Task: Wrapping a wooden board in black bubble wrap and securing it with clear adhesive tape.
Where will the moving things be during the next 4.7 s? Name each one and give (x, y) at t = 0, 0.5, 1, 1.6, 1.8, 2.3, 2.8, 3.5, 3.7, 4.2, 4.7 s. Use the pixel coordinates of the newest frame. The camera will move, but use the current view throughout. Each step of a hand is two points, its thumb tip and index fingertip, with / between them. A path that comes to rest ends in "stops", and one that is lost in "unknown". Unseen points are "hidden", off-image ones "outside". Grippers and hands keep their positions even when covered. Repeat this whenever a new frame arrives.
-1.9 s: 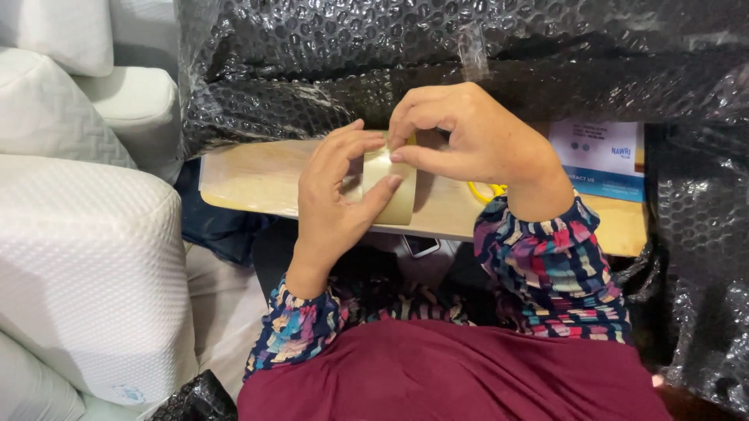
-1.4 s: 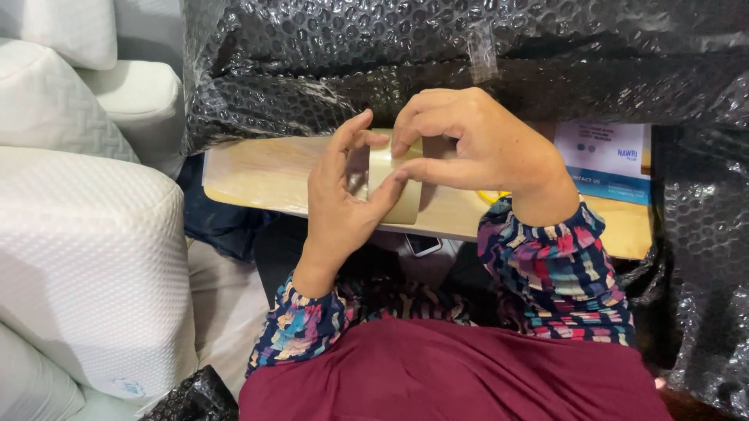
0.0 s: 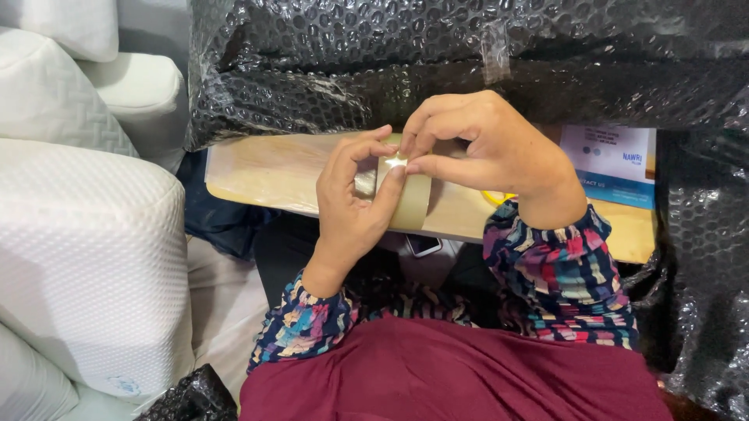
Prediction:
roll of clear adhesive tape: (403, 187) (405, 186) (405, 189) (403, 190) (402, 190) (402, 200) (401, 205) (400, 206) (390, 199) (393, 205) (397, 208)
yellow-handled scissors: (494, 196) (494, 196) (494, 196) (494, 196) (494, 196) (494, 196) (494, 196) (478, 159) (487, 166) (492, 213) (518, 202)
left hand: (402, 165)/(388, 153) (410, 176)/(384, 144) (415, 186)/(383, 158) (412, 188)/(403, 179) (413, 189)/(406, 176) (418, 203)/(404, 163) (412, 209)/(402, 171) (406, 202)/(399, 167) (397, 194)/(388, 155) (403, 199)/(395, 159) (406, 202)/(400, 164)
right hand: (402, 165)/(408, 167) (401, 152)/(402, 159) (408, 140)/(413, 152) (408, 138)/(413, 148) (409, 137)/(412, 146) (403, 145)/(409, 153) (500, 133)/(500, 137) (501, 177)/(505, 165) (511, 182)/(516, 167) (492, 247)/(476, 209) (508, 236)/(504, 187)

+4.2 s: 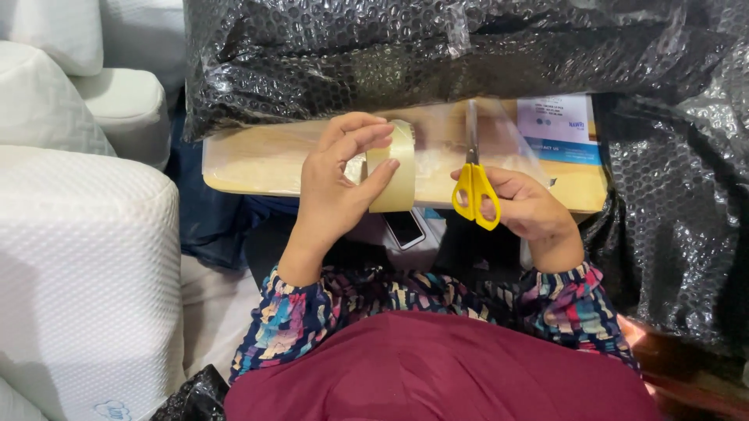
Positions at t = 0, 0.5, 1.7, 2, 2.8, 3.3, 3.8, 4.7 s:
yellow-handled scissors: (473, 172) (492, 162) (479, 161) (476, 159) (473, 155) (473, 156) (473, 163) (467, 157)
left hand: (397, 162)/(387, 126) (400, 164)/(393, 129) (397, 165)/(402, 136) stops
right hand: (476, 208)/(458, 177) (488, 199)/(479, 157) (491, 189)/(475, 157) (489, 189)/(472, 154) (491, 181)/(475, 154) (492, 176)/(477, 153) (495, 189)/(475, 157) (483, 186)/(468, 151)

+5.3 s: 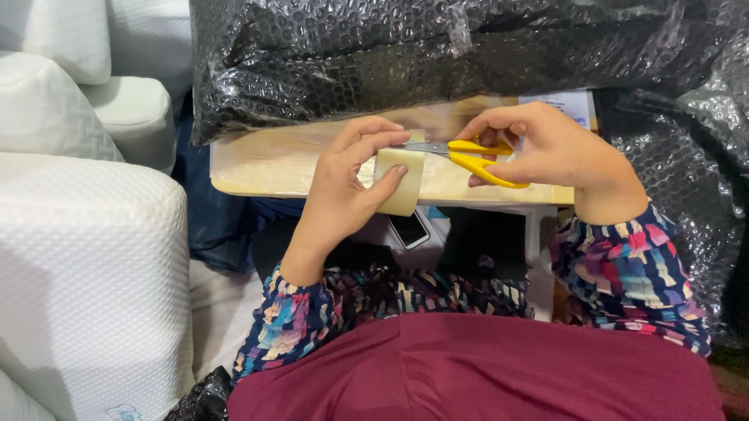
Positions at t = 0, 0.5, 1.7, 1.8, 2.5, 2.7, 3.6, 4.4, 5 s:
roll of clear adhesive tape: (398, 174) (398, 174) (399, 171) (406, 169) (412, 151) (400, 149) (408, 156) stops
yellow-handled scissors: (456, 151) (455, 150) (482, 152) (482, 155) (483, 170) (475, 166) (445, 152) stops
cut strip of clear tape: hidden hidden (403, 104) (405, 94) (358, 114) (359, 120) (361, 118) (331, 79) outside
left hand: (401, 167)/(409, 138) (401, 165)/(409, 136) (400, 158)/(395, 111) (405, 153)/(395, 105) (395, 176)/(347, 125) (391, 180)/(345, 128) (363, 151)/(353, 124) (339, 113)/(334, 96) (312, 71)/(290, 53)
right hand: (473, 172)/(457, 147) (472, 173)/(458, 148) (499, 173)/(506, 142) (499, 168)/(507, 160) (450, 160)/(456, 139) (431, 140)/(433, 115) (420, 128)/(418, 110) (348, 65)/(352, 72) outside

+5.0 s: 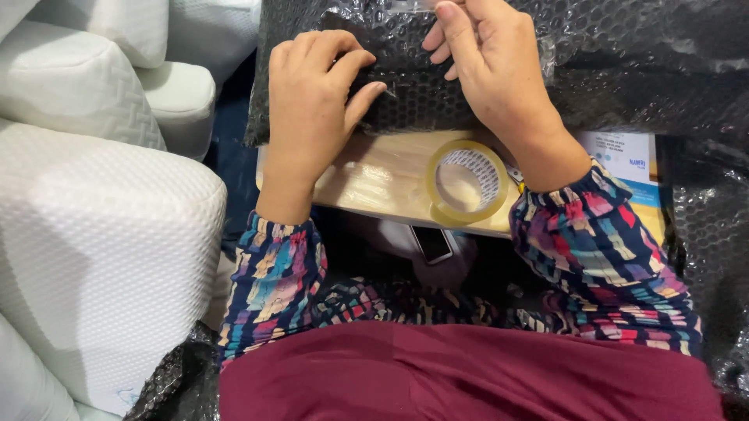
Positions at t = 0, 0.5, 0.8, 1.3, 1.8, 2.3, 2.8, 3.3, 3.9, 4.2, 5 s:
cut strip of clear tape: (410, 6) (417, 14) (418, 13) (414, 29) (410, 38) (390, 52) (390, 67) (394, 68) (391, 56) stops
left hand: (383, 81)/(367, 62) (380, 61)/(366, 64) (373, 58)/(368, 69) (376, 53)/(368, 56) (379, 51)/(369, 44) (375, 48)/(366, 47) (376, 51)/(367, 49) (376, 47)/(364, 45) (371, 48)/(368, 46) (388, 59)/(373, 52) (397, 67)/(384, 40)
right hand: (447, 6)/(422, 9) (452, 16)/(436, 17) (453, 16)/(437, 19) (450, 32)/(438, 35) (434, 41)/(434, 53) (413, 56)/(419, 81) (404, 63)/(413, 74) (384, 97)/(408, 57) (391, 36)/(401, 26) (398, 26)/(402, 22) (406, 79)/(400, 27)

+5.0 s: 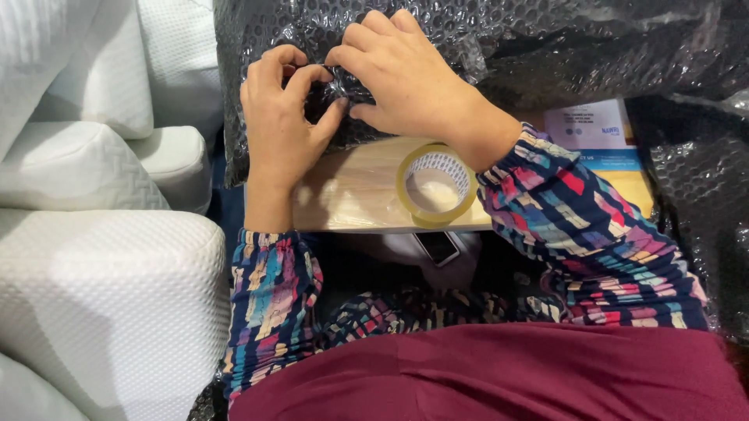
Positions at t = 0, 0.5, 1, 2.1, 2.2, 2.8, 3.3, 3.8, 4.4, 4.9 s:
left hand: (342, 101)/(324, 81) (345, 91)/(330, 77) (428, 75)/(413, 66) (507, 73)/(500, 54) (520, 70)/(501, 56) (509, 56)/(511, 36) (528, 60)/(546, 40) (538, 53)/(524, 56) (541, 57)/(522, 59) (532, 43)/(538, 50)
right hand: (357, 108)/(338, 65) (470, 61)/(469, 41) (472, 66)/(477, 41) (561, 55)/(574, 41) (565, 58)/(576, 50) (607, 44)/(620, 31) (638, 33)/(638, 33) (618, 42)/(618, 42) (623, 44)/(625, 48) (727, 5)/outside

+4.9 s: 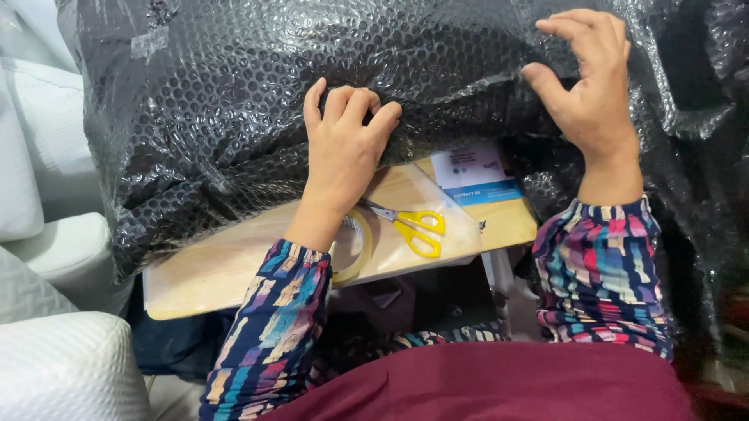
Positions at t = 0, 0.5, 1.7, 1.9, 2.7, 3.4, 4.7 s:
roll of clear adhesive tape: (348, 246) (348, 246) (348, 246) (337, 244) (331, 226) (324, 246) (342, 224)
left hand: (387, 109)/(391, 115) (382, 138)/(361, 80) (337, 136)/(324, 94) (337, 139)/(326, 100) (326, 288)/(296, 225) (316, 224)/(314, 227) (331, 205)/(326, 214)
right hand: (527, 67)/(540, 28) (527, 55)/(540, 14) (343, 214)/(341, 198) (340, 225)/(349, 214) (342, 192)/(331, 185) (335, 213)/(327, 200) (336, 202)/(338, 204)

